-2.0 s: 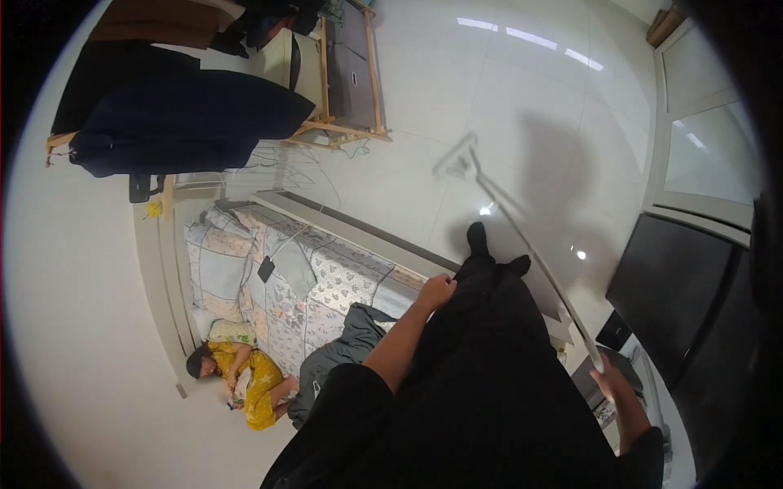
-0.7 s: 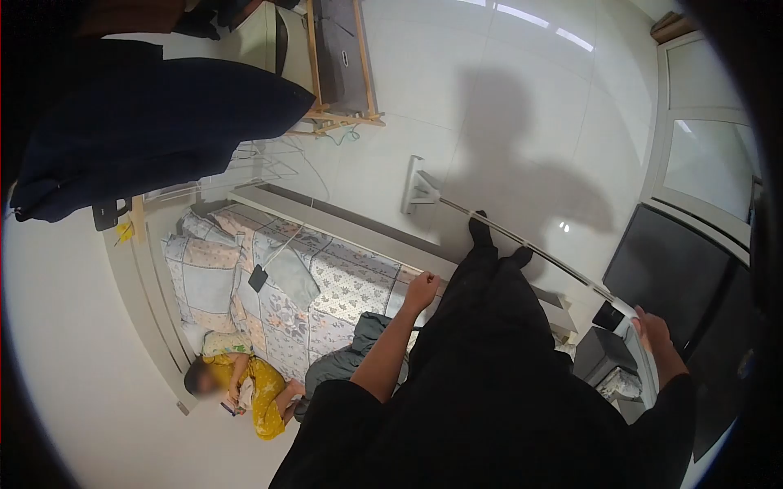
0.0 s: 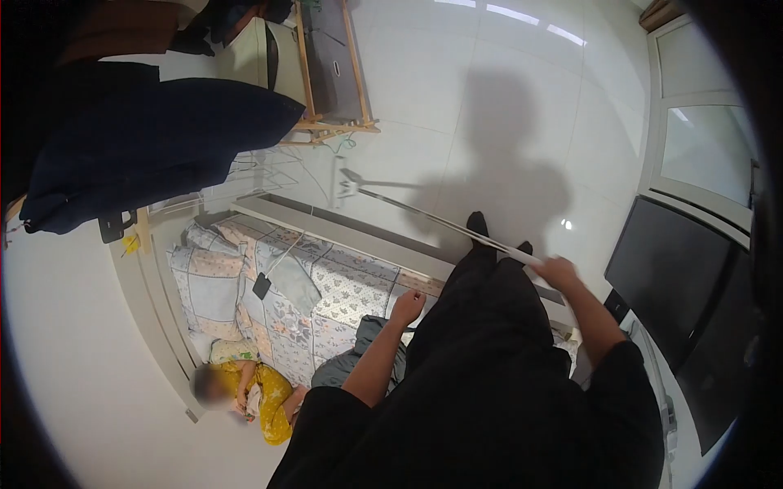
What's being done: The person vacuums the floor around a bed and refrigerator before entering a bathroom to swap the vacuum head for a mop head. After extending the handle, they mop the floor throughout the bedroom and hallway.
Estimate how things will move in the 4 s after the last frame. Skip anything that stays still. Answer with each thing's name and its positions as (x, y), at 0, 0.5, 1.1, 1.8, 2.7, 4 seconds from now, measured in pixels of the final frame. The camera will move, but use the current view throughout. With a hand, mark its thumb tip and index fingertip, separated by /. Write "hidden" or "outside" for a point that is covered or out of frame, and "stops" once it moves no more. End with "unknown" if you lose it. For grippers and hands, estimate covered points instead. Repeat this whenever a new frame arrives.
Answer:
white long-handled flat mop: (431, 216) (510, 234) (540, 235) (572, 259) (547, 258) (505, 254)
left hand: (424, 295)/(419, 298) (454, 280)/(447, 268) (537, 241)/(525, 242) (553, 264)/(552, 264) (543, 269)/(542, 266) (501, 261)/(499, 260)
right hand: (533, 274)/(545, 272) (608, 332)/(618, 333) (606, 309)/(617, 301) (643, 318)/(634, 318) (640, 320)/(634, 324) (590, 316)/(594, 313)

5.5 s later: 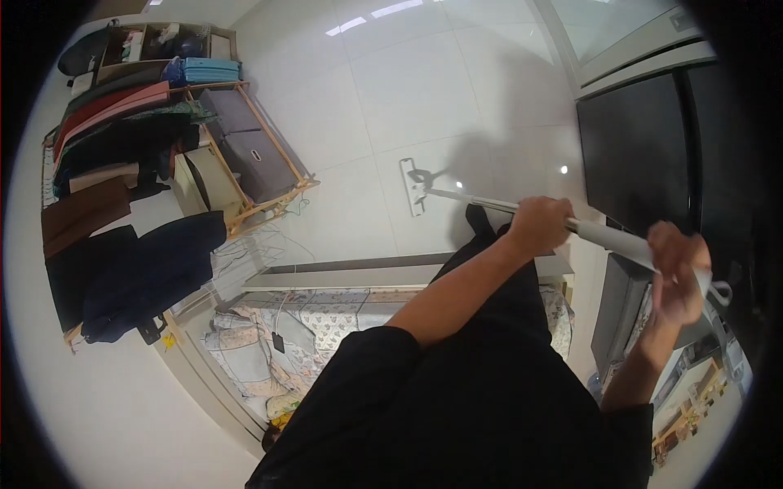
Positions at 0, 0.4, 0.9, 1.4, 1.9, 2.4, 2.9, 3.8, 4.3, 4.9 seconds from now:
white long-handled flat mop: (499, 205) (404, 199) (596, 210) (473, 233) (611, 237) (485, 246) (632, 306) (662, 327) (641, 293) (680, 314)
left hand: (564, 223)/(563, 219) (435, 212)/(434, 209) (628, 241)/(631, 234) (484, 233)/(477, 237) (657, 262)/(656, 260) (502, 235)/(495, 240) (632, 277)/(629, 276) (660, 309)/(659, 309) (632, 291)/(631, 289) (673, 339)/(679, 332)
right hand: (684, 269)/(682, 273) (487, 250)/(495, 247) (731, 315)/(722, 313) (556, 280)/(560, 273) (744, 335)/(744, 330) (577, 284)/(587, 277) (697, 340)/(704, 339) (708, 373)/(714, 372) (681, 361)/(687, 358) (703, 412)/(711, 408)

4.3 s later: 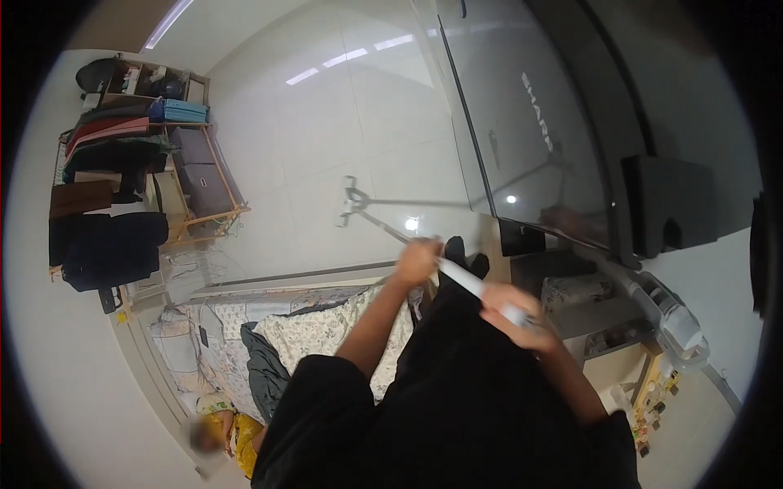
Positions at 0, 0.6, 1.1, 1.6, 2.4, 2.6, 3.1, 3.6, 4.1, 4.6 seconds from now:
white long-handled flat mop: (399, 235) (469, 252) (377, 174) (432, 211) (439, 190) (424, 171) (377, 91) (412, 140) (418, 142) (458, 303)
left hand: (439, 255)/(437, 252) (515, 306)/(522, 295) (410, 198)/(407, 198) (466, 265)/(469, 260) (488, 257)/(475, 254) (455, 226)/(454, 224) (401, 123)/(396, 118) (455, 205)/(453, 201) (445, 200)/(438, 199) (479, 328)/(477, 327)
right hand: (486, 315)/(495, 309) (568, 405)/(590, 398) (435, 258)/(440, 252) (490, 364)/(500, 360) (483, 377)/(502, 386) (465, 323)/(476, 324) (394, 162)/(399, 157) (435, 287)/(447, 293) (414, 294)/(411, 286) (464, 460)/(465, 445)

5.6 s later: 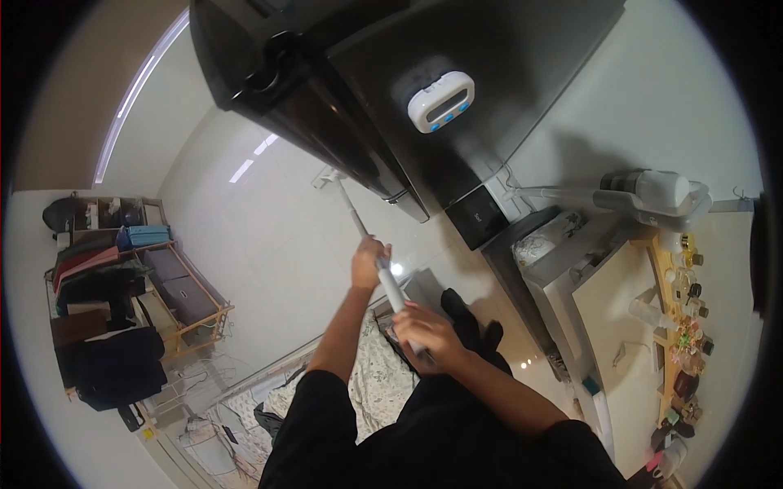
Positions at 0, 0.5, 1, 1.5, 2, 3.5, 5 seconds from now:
white long-handled flat mop: (361, 229) (433, 299) (524, 353) (576, 368) (590, 409) (572, 445) (550, 419)
left hand: (388, 247)/(381, 252) (469, 310)/(455, 323) (532, 348)/(520, 357) (561, 366)/(550, 370) (582, 413)/(576, 415) (563, 443)/(562, 441) (522, 453)/(517, 439)
right hand: (406, 338)/(408, 338) (531, 422)/(545, 417) (601, 450)/(609, 449) (602, 467)/(608, 466) (620, 487)/(622, 485) outside (572, 465)/(578, 454)

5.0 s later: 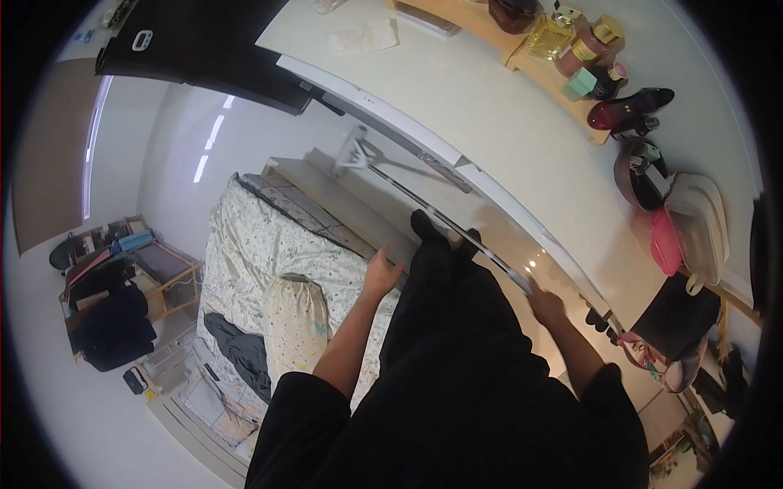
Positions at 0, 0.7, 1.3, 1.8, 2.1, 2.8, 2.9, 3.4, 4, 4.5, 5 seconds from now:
white long-handled flat mop: (440, 218) (422, 206) (484, 256) (530, 297) (488, 261) (457, 239) (468, 244) (514, 281) (450, 227) (514, 283) (491, 258)
left hand: (402, 266)/(387, 246) (379, 283)/(367, 273) (444, 314)/(434, 305) (476, 341)/(466, 333) (468, 361)/(457, 354) (462, 361)/(451, 353) (458, 361)/(448, 354) (464, 325)/(459, 323) (432, 318)/(428, 318) (454, 321)/(449, 320) (470, 344)/(465, 341)
right hand: (527, 296)/(532, 277) (509, 285)/(521, 280) (555, 331)/(564, 326) (594, 381)/(600, 377) (531, 312)/(536, 305) (505, 296)/(504, 280) (523, 298)/(522, 282) (593, 375)/(600, 376) (528, 294)/(536, 292) (595, 379)/(603, 379) (548, 308)/(555, 304)

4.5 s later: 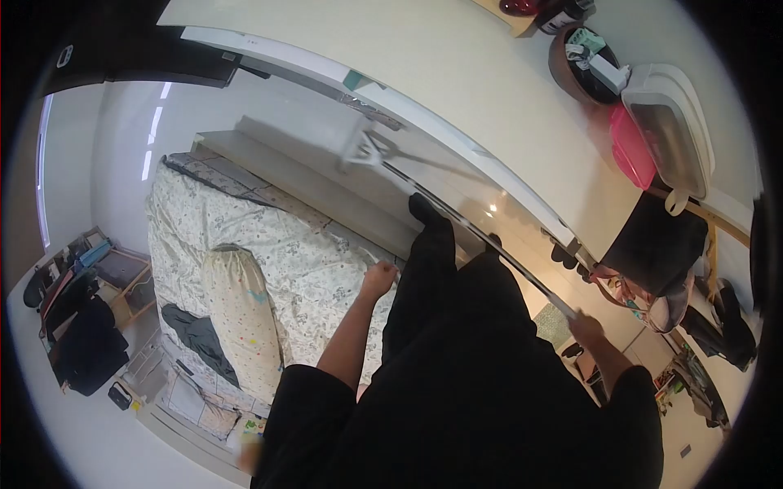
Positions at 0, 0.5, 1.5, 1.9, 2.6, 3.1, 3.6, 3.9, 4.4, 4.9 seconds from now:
white long-handled flat mop: (460, 219) (423, 191) (543, 285) (567, 305) (514, 259) (534, 277) (470, 226) (522, 261) (491, 227) (538, 268)
left hand: (394, 268)/(390, 267) (418, 291)/(412, 289) (493, 338)/(486, 337) (502, 339)/(495, 336) (488, 330)/(481, 328) (495, 319)/(488, 317) (487, 333)/(479, 331) (497, 325)/(489, 323) (482, 324)/(476, 322) (496, 320)/(490, 317)
right hand: (569, 320)/(578, 319) (502, 243)/(510, 238) (585, 346)/(589, 344) (616, 371)/(620, 369) (549, 302)/(549, 299) (600, 344)/(603, 341) (498, 271)/(491, 251) (583, 333)/(582, 316) (527, 276)/(520, 264) (582, 322)/(580, 308)

